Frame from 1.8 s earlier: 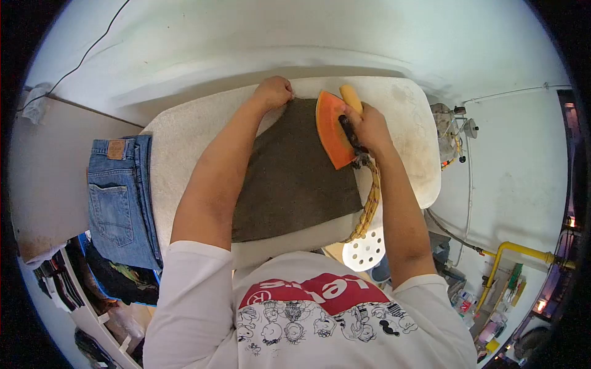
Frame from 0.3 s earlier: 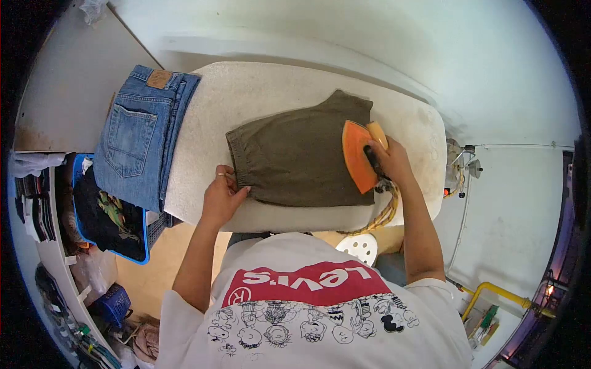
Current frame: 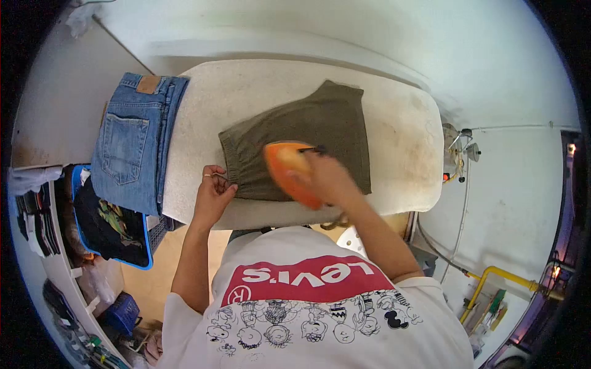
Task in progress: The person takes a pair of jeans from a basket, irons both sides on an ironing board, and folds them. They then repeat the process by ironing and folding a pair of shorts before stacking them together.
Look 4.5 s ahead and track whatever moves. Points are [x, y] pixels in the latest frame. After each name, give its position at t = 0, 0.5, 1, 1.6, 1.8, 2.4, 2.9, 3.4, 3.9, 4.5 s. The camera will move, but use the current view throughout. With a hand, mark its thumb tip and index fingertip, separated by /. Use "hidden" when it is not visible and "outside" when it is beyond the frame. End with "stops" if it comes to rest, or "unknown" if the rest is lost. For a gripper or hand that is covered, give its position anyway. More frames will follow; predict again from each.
orange steam iron: [295, 172] [373, 164] [407, 157] [407, 157] [407, 157] [407, 157] [394, 158] [255, 167] [334, 118] [384, 141]
olive green shorts: [300, 137] [304, 148] [313, 148] [353, 185] [339, 177] [289, 148] [284, 153] [288, 137] [283, 149] [290, 150]
left hand: [234, 185]/[224, 169] [243, 205]/[248, 188] [239, 195]/[246, 186] [199, 177]/[198, 158] [201, 160]/[200, 141] [229, 171]/[218, 166] [216, 145]/[208, 142] [214, 146]/[201, 141] stops
right hand: [290, 170]/[307, 159] [385, 147]/[390, 152] [369, 197]/[369, 188] [458, 168]/[457, 160] [423, 106]/[418, 100] [349, 152]/[363, 129] [405, 145]/[406, 142] [251, 170]/[265, 151] [339, 100]/[348, 108] [392, 126]/[395, 132]

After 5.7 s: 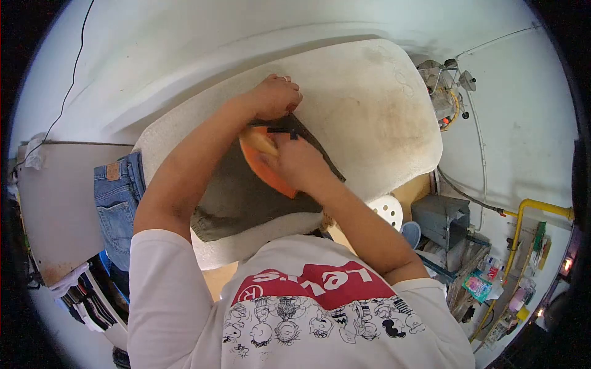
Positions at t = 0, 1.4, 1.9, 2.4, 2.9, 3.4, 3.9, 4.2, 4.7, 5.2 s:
orange steam iron: [268, 159] [369, 122] [369, 122] [369, 122] [369, 122] [369, 122] [369, 122] [369, 122] [367, 124] [263, 179]
olive green shorts: [248, 189] [239, 171] [233, 167] [236, 166] [239, 163] [218, 180] [206, 197] [209, 194] [239, 179] [239, 179]
left hand: [284, 104]/[288, 104] [212, 235]/[209, 229] [234, 231]/[229, 225] [283, 163]/[283, 152] [267, 191]/[263, 171] [251, 210]/[235, 184] [199, 227]/[194, 219] [204, 229]/[192, 223] [228, 211]/[219, 208] [196, 173]/[193, 174]
right hand: [260, 158]/[274, 141] [308, 157]/[309, 155] [301, 154]/[293, 142] [314, 160]/[310, 146] [306, 143]/[316, 126] [260, 159]/[259, 129] [224, 199]/[221, 182] [241, 204]/[246, 185] [379, 118]/[389, 104] [258, 173]/[274, 157]

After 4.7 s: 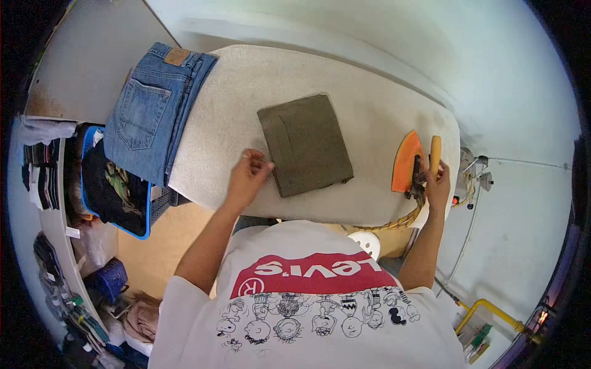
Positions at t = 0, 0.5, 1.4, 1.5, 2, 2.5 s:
orange steam iron: [414, 164] [329, 153] [257, 163] [265, 163] [402, 173] [410, 182]
left hand: [270, 163]/[261, 156] [262, 112]/[258, 111] [229, 87]/[228, 90] [220, 97]/[219, 100] [265, 179]/[266, 172] [287, 179]/[283, 176]
right hand: [427, 165]/[437, 159] [338, 144]/[348, 142] [248, 177]/[267, 155] [265, 173]/[286, 154] [416, 165]/[426, 164] [349, 167]/[355, 169]

